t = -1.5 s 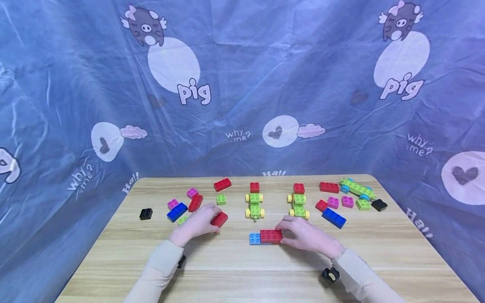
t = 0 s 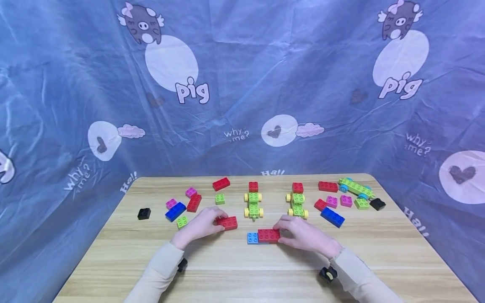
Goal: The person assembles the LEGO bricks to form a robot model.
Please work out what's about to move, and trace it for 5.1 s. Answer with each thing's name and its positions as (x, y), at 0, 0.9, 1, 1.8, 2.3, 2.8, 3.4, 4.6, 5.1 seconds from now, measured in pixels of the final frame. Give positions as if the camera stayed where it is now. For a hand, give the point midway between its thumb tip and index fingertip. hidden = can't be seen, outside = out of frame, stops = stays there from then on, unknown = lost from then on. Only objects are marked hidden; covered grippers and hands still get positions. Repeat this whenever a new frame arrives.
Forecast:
long red brick: (227, 223) (243, 233) (244, 234) (247, 236) stops
left hand: (231, 225) (246, 235) (247, 236) (251, 238) (253, 238) (253, 238) (253, 236) (252, 237) (245, 237)

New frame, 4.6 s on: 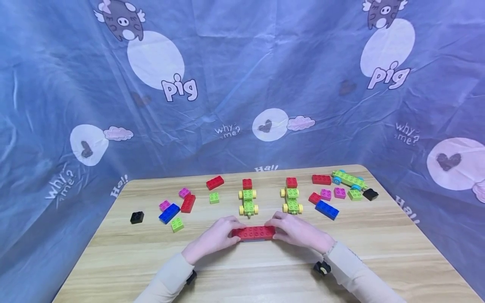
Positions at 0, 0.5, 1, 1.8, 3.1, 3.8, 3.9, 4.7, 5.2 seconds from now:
long red brick: (242, 233) (243, 234) (244, 234) (257, 236) (257, 235) (259, 232) (261, 229) (271, 190) (265, 185)
red and light blue brick stack: (263, 233) (263, 234) (265, 234) (277, 233) (277, 234) (279, 229) (280, 226) (291, 190) (284, 185)
left hand: (248, 235) (241, 235) (243, 236) (254, 235) (249, 183) (249, 187) (250, 187) (253, 188) (254, 189)
right hand: (273, 234) (275, 236) (273, 236) (283, 237) (284, 236) (286, 230) (287, 226) (297, 191) (290, 186)

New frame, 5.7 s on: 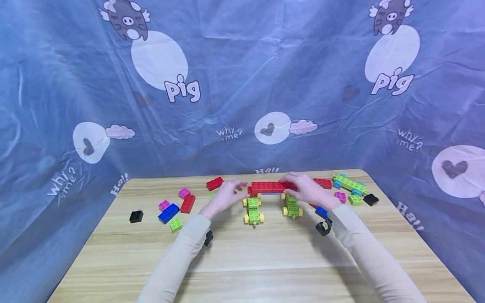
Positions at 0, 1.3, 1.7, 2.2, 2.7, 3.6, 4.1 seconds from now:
right hand: (286, 188) (282, 187) (282, 187) (282, 187) (282, 188) (301, 182) (301, 190)

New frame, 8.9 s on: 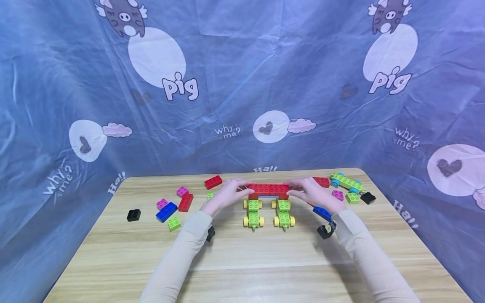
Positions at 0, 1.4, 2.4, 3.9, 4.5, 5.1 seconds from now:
left hand: (258, 189) (258, 190) (258, 189) (215, 184) (174, 192) (142, 211)

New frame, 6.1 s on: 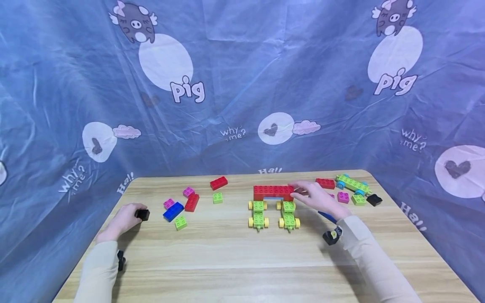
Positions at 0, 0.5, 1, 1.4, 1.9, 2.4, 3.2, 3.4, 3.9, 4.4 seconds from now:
small black brick: (142, 215) (144, 215) (152, 203) (167, 198) (183, 198) (202, 193) (229, 187) (235, 187) (243, 186) (248, 186)
left hand: (144, 217) (146, 217) (154, 205) (168, 200) (185, 199) (204, 195) (233, 188) (239, 187) (248, 187) (252, 187)

